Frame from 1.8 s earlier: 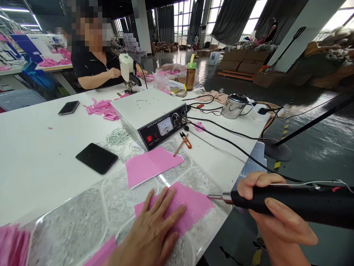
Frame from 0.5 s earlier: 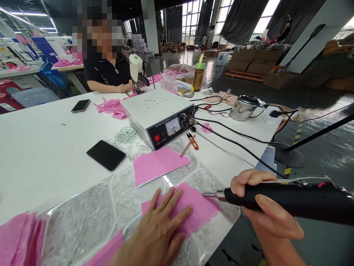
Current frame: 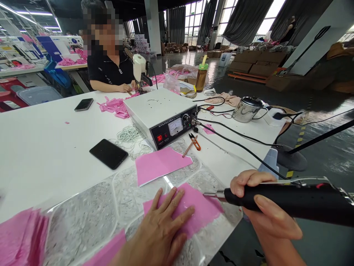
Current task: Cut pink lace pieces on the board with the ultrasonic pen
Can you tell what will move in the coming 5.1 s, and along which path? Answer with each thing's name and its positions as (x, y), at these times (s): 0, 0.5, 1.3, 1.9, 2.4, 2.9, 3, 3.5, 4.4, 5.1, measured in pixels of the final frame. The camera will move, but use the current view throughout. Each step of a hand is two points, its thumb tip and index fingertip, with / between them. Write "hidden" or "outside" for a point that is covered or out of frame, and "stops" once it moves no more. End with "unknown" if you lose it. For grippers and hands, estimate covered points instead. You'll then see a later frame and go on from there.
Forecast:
black ultrasonic cutting pen: (290, 200) (283, 194) (269, 189) (243, 188) (227, 187) (226, 185) (224, 186) (210, 190) (189, 208) (191, 212)
pink lace piece: (196, 208) (194, 209) (192, 211) (176, 223) (162, 230) (159, 232) (159, 233) (156, 236) (143, 258) (143, 258)
left hand: (179, 230)/(195, 208) (180, 233)/(195, 210) (180, 237)/(194, 211) (168, 258)/(173, 220) outside/(158, 228) outside/(158, 229) outside/(158, 230) outside/(156, 231) outside outside
right hand: (260, 196)/(252, 186) (254, 191)/(248, 183) (242, 187)/(236, 178) (218, 187)/(215, 178) (201, 187)/(199, 179) (201, 185)/(200, 180) (200, 185)/(199, 180) (182, 192)/(179, 185) (161, 215)/(159, 207) (163, 221)/(161, 214)

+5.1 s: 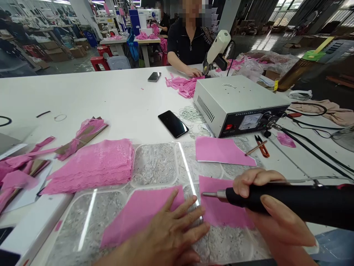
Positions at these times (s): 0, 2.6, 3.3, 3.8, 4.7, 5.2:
black ultrasonic cutting pen: (290, 202) outside stops
pink lace piece: (226, 208) (156, 217) (146, 233) (128, 204) hidden hidden
pink lace piece: (141, 211) (141, 211) (156, 224) (149, 192) hidden hidden
left hand: (195, 261)/(210, 228) (114, 224)/(126, 226) (103, 259)/(112, 246) (87, 177)/(90, 182) unknown
right hand: (263, 193)/(259, 186) (191, 224)/(184, 220) unknown

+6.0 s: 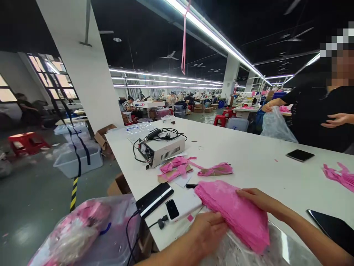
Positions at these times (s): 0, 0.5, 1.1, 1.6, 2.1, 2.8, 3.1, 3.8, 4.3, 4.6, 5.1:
stack of pink lace pieces: (235, 212) (235, 217) (266, 260) outside outside (270, 262) (275, 263) (272, 265) outside (271, 265) outside
left hand: (223, 214)/(223, 213) (229, 214)/(230, 210) (245, 223)/(250, 232) (271, 259)/(268, 252) (268, 259)/(261, 252) (262, 254)/(259, 249) (265, 255)/(259, 247) unknown
right hand: (231, 190)/(237, 202) (234, 205)/(240, 212) (255, 236)/(250, 240) outside outside outside outside unknown

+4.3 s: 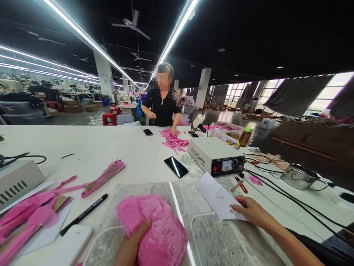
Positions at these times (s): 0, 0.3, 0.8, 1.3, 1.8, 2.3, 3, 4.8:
stack of pink lace pieces: (153, 228) (153, 226) (155, 262) (159, 261) (158, 236) (143, 254) (140, 248) hidden
white paper pattern marked 20: (220, 197) (215, 192) (158, 224) (159, 223) (200, 195) (160, 232) (158, 231) hidden
right hand: (229, 205)/(233, 208) (227, 196)/(226, 199) (174, 225)/(171, 206) (173, 226)/(165, 203) (186, 181)/(189, 189) (153, 207)/(140, 204) (155, 222)/(160, 196) (185, 164)/(186, 162)

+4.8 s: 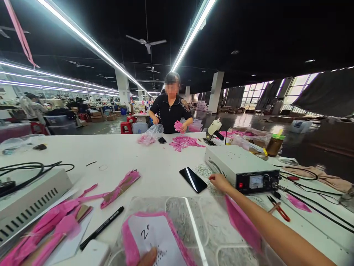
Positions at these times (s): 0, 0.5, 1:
stack of pink lace pieces: hidden (162, 252) outside
white paper pattern marked 20: hidden (162, 252) outside
right hand: (204, 176)/(204, 174) (205, 166)/(206, 171) outside

